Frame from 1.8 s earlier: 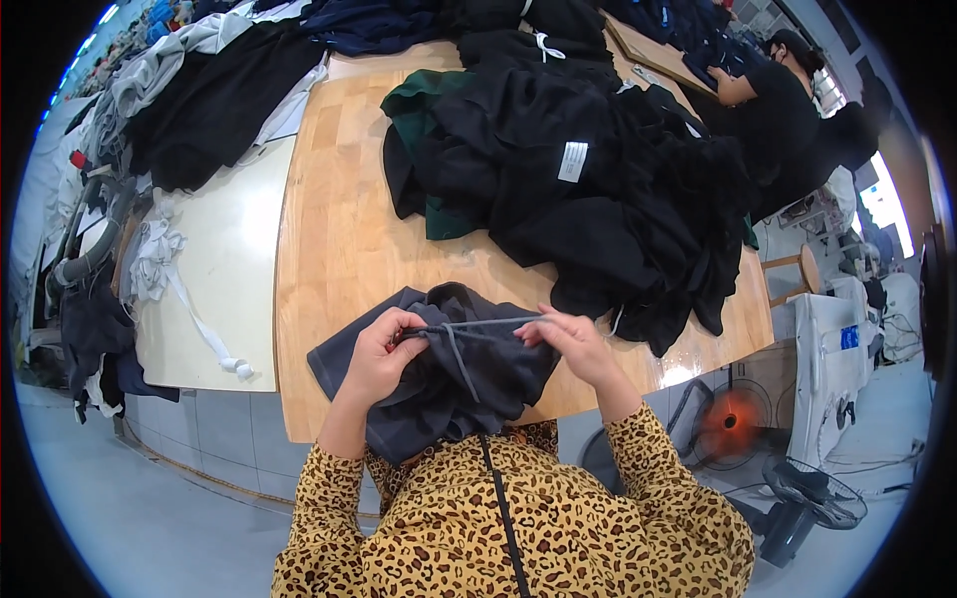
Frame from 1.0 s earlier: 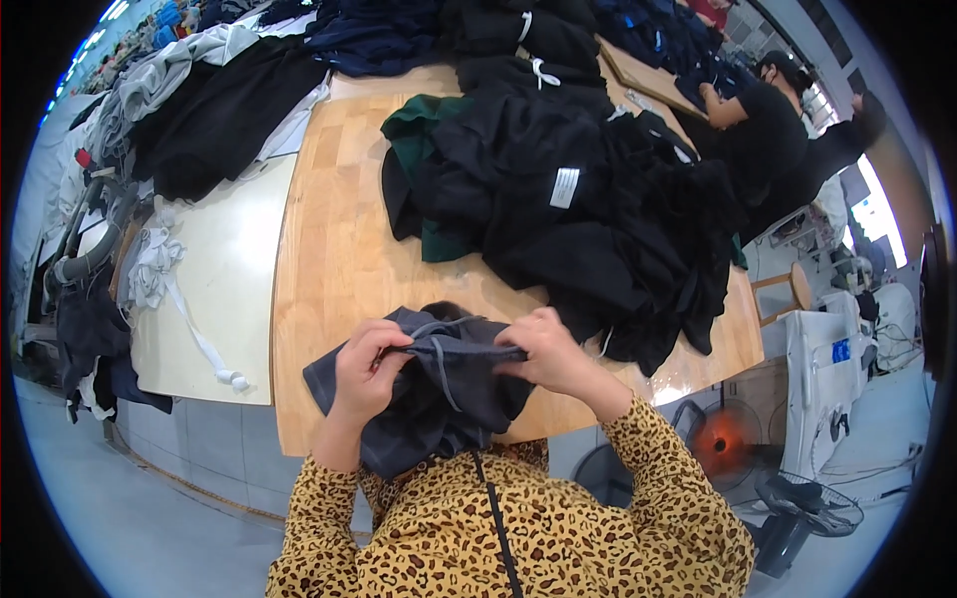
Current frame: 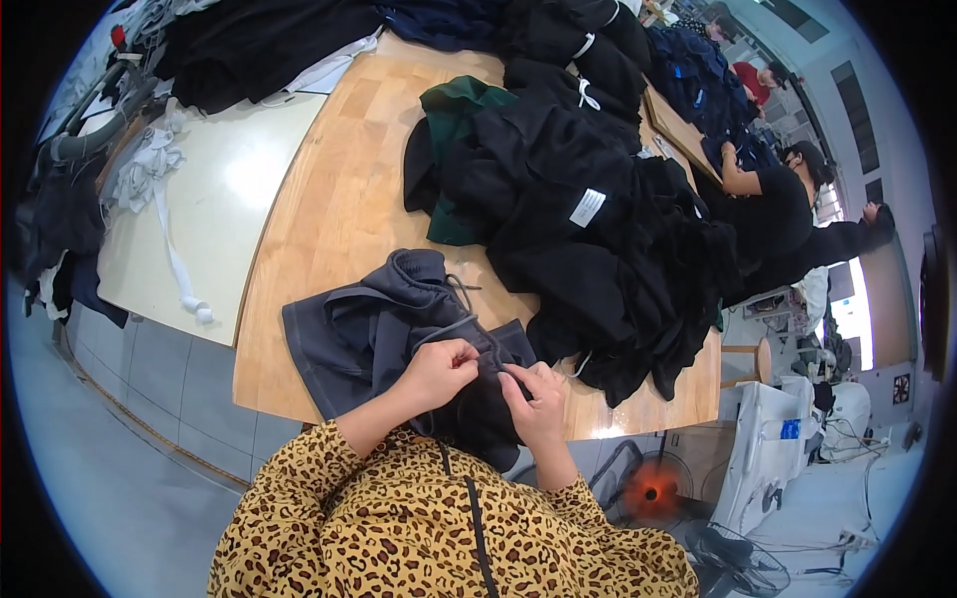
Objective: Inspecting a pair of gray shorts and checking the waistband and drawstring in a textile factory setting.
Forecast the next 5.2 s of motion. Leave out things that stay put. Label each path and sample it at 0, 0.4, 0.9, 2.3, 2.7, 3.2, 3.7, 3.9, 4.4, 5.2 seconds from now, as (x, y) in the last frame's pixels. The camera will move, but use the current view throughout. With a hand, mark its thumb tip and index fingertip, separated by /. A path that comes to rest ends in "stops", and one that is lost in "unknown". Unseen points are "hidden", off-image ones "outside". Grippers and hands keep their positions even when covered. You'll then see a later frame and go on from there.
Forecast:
small metal thread snips: hidden (449, 348) (448, 345) (455, 361) (454, 367) hidden hidden hidden (471, 369) (451, 361)
left hand: (476, 362)/(473, 358) (471, 360)/(472, 365) (474, 357)/(473, 359) (480, 380)/(477, 328) (481, 387)/(477, 330) (471, 353)/(476, 338) (473, 361)/(472, 356) (470, 365)/(469, 363) (475, 363)/(473, 358) (459, 383)/(458, 343)
right hand: (501, 379)/(508, 369) (513, 378)/(516, 369) (507, 392)/(493, 387) (497, 377)/(485, 365) (489, 368)/(483, 360) (486, 372)/(480, 366) (486, 381)/(485, 372) (476, 383)/(475, 372) (467, 377)/(474, 365) (471, 371)/(479, 368)

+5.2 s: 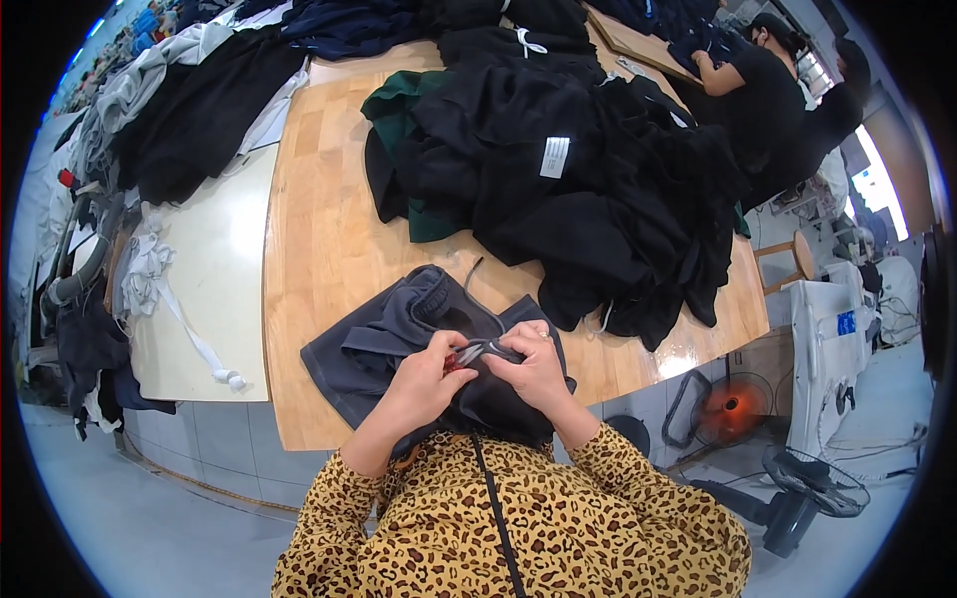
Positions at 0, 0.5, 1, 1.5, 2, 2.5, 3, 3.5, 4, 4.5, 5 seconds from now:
gray drawstring shorts: (410, 341) (409, 340) (405, 340) (409, 339) (442, 377) (437, 365) (440, 361) (439, 332) (455, 359) (440, 357) (400, 366)
small metal thread snips: (464, 356) (468, 361) (454, 357) hidden hidden hidden hidden (459, 362) (436, 359) (407, 355) (259, 350)
left hand: (476, 375)/(466, 337) (474, 373)/(458, 351) (477, 363)/(467, 343) (488, 369)/(483, 339) (411, 355)/(398, 339) (355, 325)/(348, 327) (413, 347)/(406, 341) (478, 376)/(471, 360) (465, 382)/(439, 356) (436, 355)/(437, 302) (296, 321)/(286, 304)
right hand: (489, 359)/(496, 353) (486, 365)/(495, 354) (489, 367)/(497, 355) (485, 373)/(491, 358) (494, 385)/(468, 389) (530, 352)/(513, 340) (525, 371)/(515, 364) (534, 375)/(524, 365) (543, 376)/(525, 362) (454, 391)/(444, 299) (478, 330)/(465, 320)

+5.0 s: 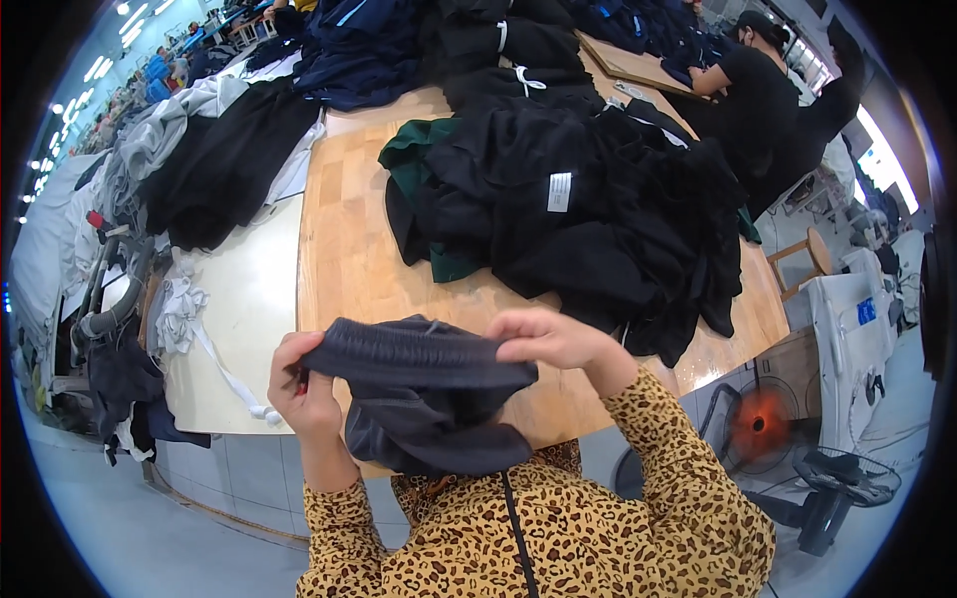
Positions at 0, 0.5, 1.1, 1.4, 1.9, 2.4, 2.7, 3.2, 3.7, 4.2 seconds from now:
gray drawstring shorts: (426, 392) (471, 402) (468, 401) (467, 395) (466, 388) (472, 336) (480, 356) (483, 378) (478, 380) (475, 392)
small metal thread snips: (298, 380) hidden hidden hidden hidden hidden hidden (476, 348) (457, 353) (464, 350)
left hand: (330, 354)/(321, 339) (387, 370)/(372, 361) (379, 364)/(361, 359) (346, 343)/(332, 342) (347, 334)/(334, 333) (340, 282)/(327, 282) (358, 300)/(349, 298) (501, 350)/(488, 330) (484, 346)/(485, 350) (496, 350)/(488, 357)
right hand: (497, 357)/(485, 348) (578, 395)/(572, 400) (586, 387)/(554, 374) (583, 367)/(558, 353) (585, 368)/(560, 338) (602, 317)/(600, 302) (591, 346)/(574, 326) (561, 346)/(534, 329) (508, 371)/(511, 351) (512, 382)/(514, 371)

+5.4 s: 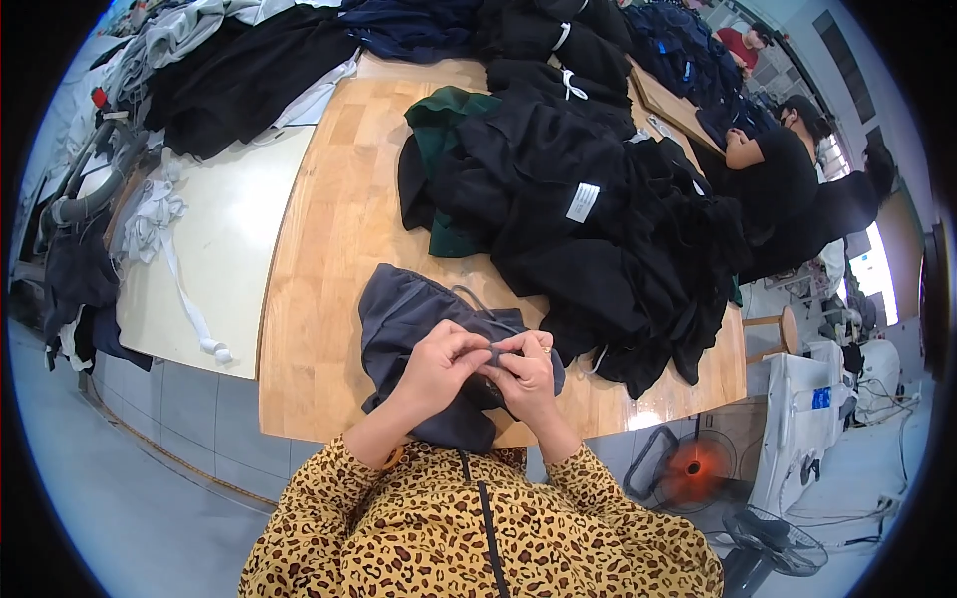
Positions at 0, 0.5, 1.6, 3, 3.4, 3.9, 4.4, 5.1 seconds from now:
gray drawstring shorts: (419, 329) (428, 332) (435, 334) (444, 328) (443, 347) (434, 351) stops
small metal thread snips: hidden (474, 359) (480, 369) (364, 373) (359, 370) (353, 367) (348, 363) (464, 391)
left hand: (481, 351)/(477, 348) (482, 376)/(473, 329) (488, 380)/(479, 359) (375, 375)/(363, 360) (319, 314)/(316, 314) (366, 351)/(368, 348) (363, 362)/(368, 356) (477, 403)/(481, 379)
right hand: (482, 370)/(491, 361) (487, 363)/(498, 359) (495, 369)/(499, 364) (490, 395)/(496, 378) (554, 328)/(556, 323) (488, 417)/(500, 402) unknown

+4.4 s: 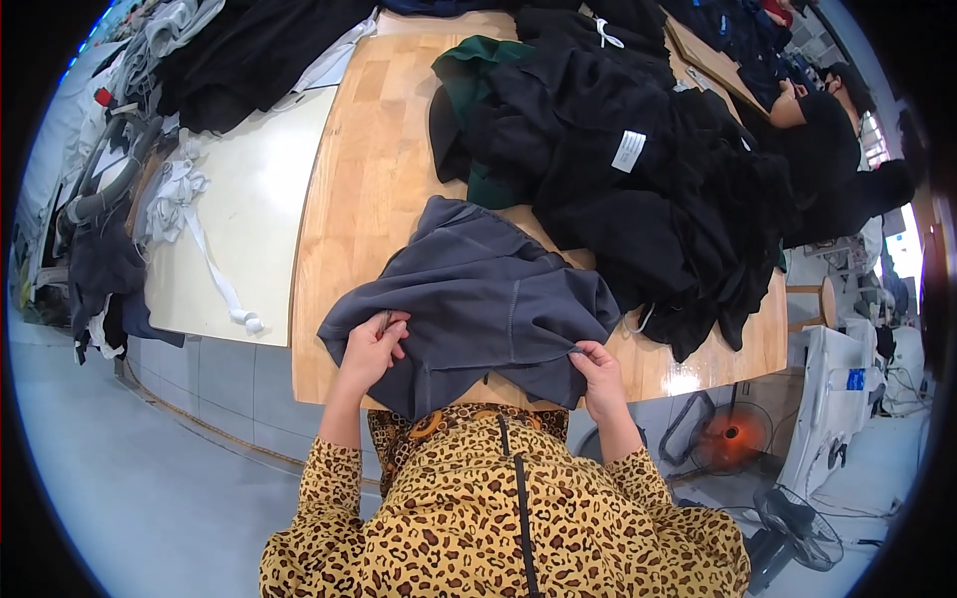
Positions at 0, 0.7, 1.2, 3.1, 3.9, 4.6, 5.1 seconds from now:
gray drawstring shorts: (471, 311) (471, 304) (477, 307) (436, 340) (438, 347) (524, 324) (519, 315)
small metal thread snips: (384, 324) (507, 352) (363, 289) hidden hidden hidden hidden
left hand: (400, 322)/(406, 316) (521, 365)/(526, 340) (385, 284)/(391, 275) (385, 317)/(374, 300) (399, 339)/(402, 304) (470, 338)/(468, 324) (443, 308)/(435, 295)

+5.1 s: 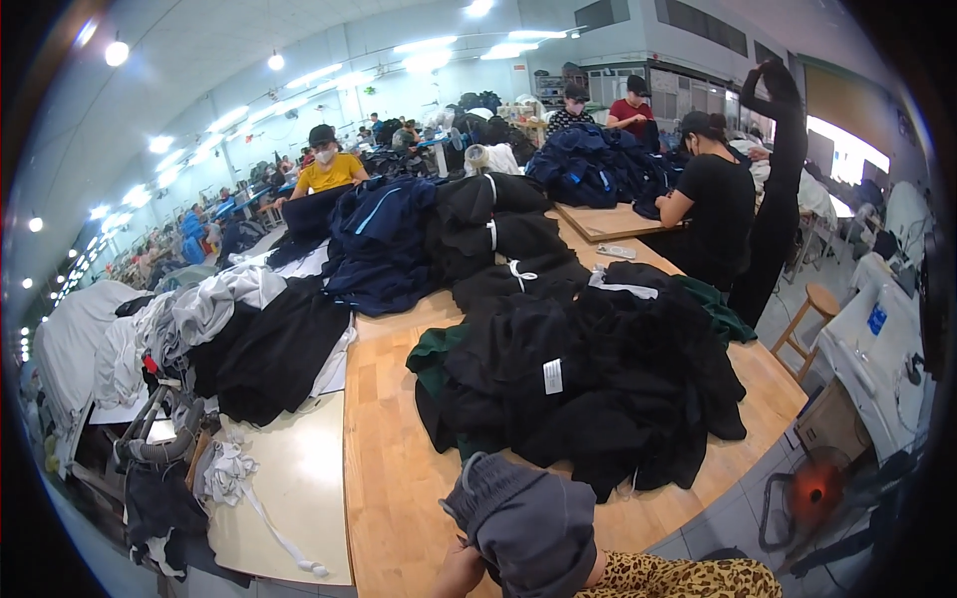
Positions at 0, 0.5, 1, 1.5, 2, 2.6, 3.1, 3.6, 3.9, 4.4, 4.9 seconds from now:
gray drawstring shorts: (526, 523) (519, 540) (511, 494) (491, 515) (503, 532) (518, 550) (516, 554) (512, 554) (511, 549) (499, 549) (505, 538)
small metal thread snips: hidden hidden hidden hidden hidden (353, 513) (369, 519) (377, 521) (392, 515) (423, 503) (492, 545)
left hand: (468, 537)/(461, 530) (471, 571)/(520, 553) (358, 487)/(365, 487) (356, 554)/(341, 532) (355, 505)/(351, 504) (376, 520)/(369, 525) (390, 525)/(385, 532) (398, 525)/(394, 531) (428, 513)/(427, 516) (436, 501)/(432, 500) (517, 543)/(504, 526)
right hand: (539, 553)/(522, 539) (506, 507)/(482, 500) (636, 467)/(620, 454) (650, 451)/(663, 428) (641, 411)/(648, 441) (645, 432)/(634, 496) (648, 438)/(631, 504) (637, 440)/(620, 503) (574, 478)/(582, 485) (516, 527)/(515, 508) (516, 514)/(515, 520)

